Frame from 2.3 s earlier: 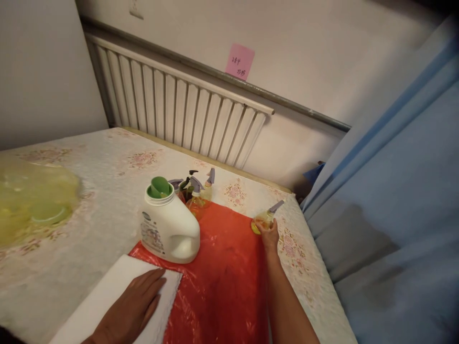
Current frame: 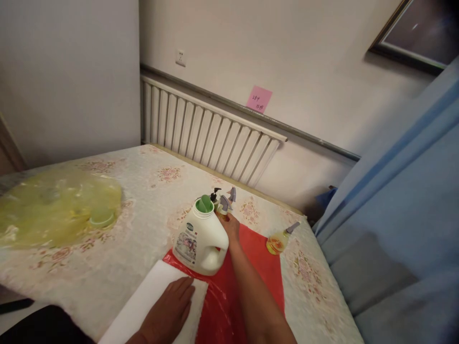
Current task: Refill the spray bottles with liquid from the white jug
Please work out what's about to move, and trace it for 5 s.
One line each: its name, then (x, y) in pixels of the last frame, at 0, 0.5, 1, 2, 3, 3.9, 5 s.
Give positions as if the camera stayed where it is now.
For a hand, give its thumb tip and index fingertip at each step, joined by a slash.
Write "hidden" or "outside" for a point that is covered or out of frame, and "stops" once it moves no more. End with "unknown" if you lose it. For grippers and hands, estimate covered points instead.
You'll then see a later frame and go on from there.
clear yellow spray bottle body: (223, 217) (236, 240) (256, 288) (225, 337) (228, 331) (228, 332) (229, 340)
grey spray head with dip tube: (224, 203) (247, 215) (270, 253) (239, 295) (241, 294) (240, 298) (242, 303)
left hand: (187, 300)/(195, 288) (186, 299)/(195, 287) (186, 303)/(195, 290) (189, 306)/(199, 295) outside/(232, 306) outside/(231, 302) outside/(234, 313)
right hand: (220, 216)/(221, 215) (240, 231)/(241, 232) (263, 275)/(262, 272) (234, 329)/(233, 315) (235, 333)/(236, 314) (237, 322)/(237, 312) (238, 329)/(239, 316)

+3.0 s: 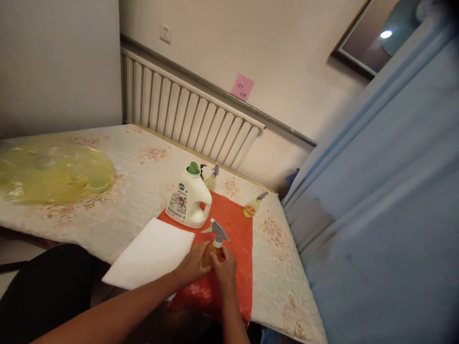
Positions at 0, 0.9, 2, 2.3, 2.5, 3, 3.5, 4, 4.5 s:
clear yellow spray bottle body: (209, 255) (209, 256) (210, 257) (207, 261) (206, 264) (202, 268) (197, 269) (179, 270) (177, 269)
grey spray head with dip tube: (219, 232) (218, 233) (219, 234) (218, 236) (218, 235) (238, 230) (267, 233) (227, 239) (210, 245)
left hand: (210, 263)/(213, 243) (211, 264)/(212, 241) (213, 267)/(214, 245) (210, 275)/(212, 249) (204, 279)/(208, 251) (198, 285)/(202, 256) (191, 286)/(196, 254) (179, 283)/(180, 252) (176, 282)/(176, 251)
right hand: (214, 253)/(215, 244) (216, 245)/(216, 242) (216, 246)/(217, 242) (215, 248)/(216, 244) (216, 247)/(217, 243) (233, 241)/(235, 237) (260, 239)/(259, 237) (227, 243)/(227, 248) (212, 246)/(212, 253)

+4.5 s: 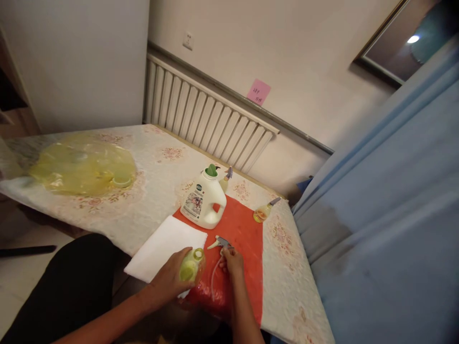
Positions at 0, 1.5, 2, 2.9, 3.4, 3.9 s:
clear yellow spray bottle body: (191, 267) (201, 255) (210, 252) (206, 249) (210, 258) (214, 281)
left hand: (191, 279)/(191, 248) (202, 268)/(199, 234) (195, 243)/(209, 246) (193, 251)/(201, 240) (195, 259)/(203, 251) (205, 294)/(216, 263)
right hand: (225, 247)/(225, 254) (210, 252)/(212, 242) (225, 245)/(220, 240) (210, 255)/(216, 236) (214, 266)/(219, 246) (217, 288)/(227, 264)

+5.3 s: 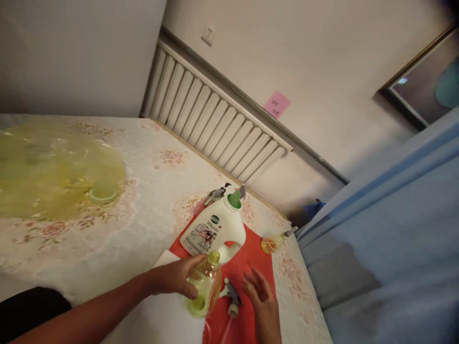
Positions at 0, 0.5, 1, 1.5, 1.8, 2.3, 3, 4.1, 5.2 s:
clear yellow spray bottle body: (204, 286) (201, 285) (197, 297) (202, 259) (201, 249) stops
white jug with green spout: (215, 229) (215, 231) (221, 233) (266, 249) (274, 284) (268, 305) (263, 302) (263, 296) (263, 296)
left hand: (197, 301)/(216, 261) (192, 297)/(211, 267) (188, 315)/(212, 280) (200, 273)/(209, 243) (201, 264)/(205, 232) (202, 264)/(206, 235) (203, 261)/(206, 236) stops
right hand: (247, 281)/(251, 268) (229, 242)/(230, 235) (237, 239)/(239, 235) (284, 250)/(287, 251) (294, 273)/(299, 278) (285, 291)/(285, 290) (275, 279)/(279, 284) (275, 270)/(277, 274) (275, 270)/(277, 274)

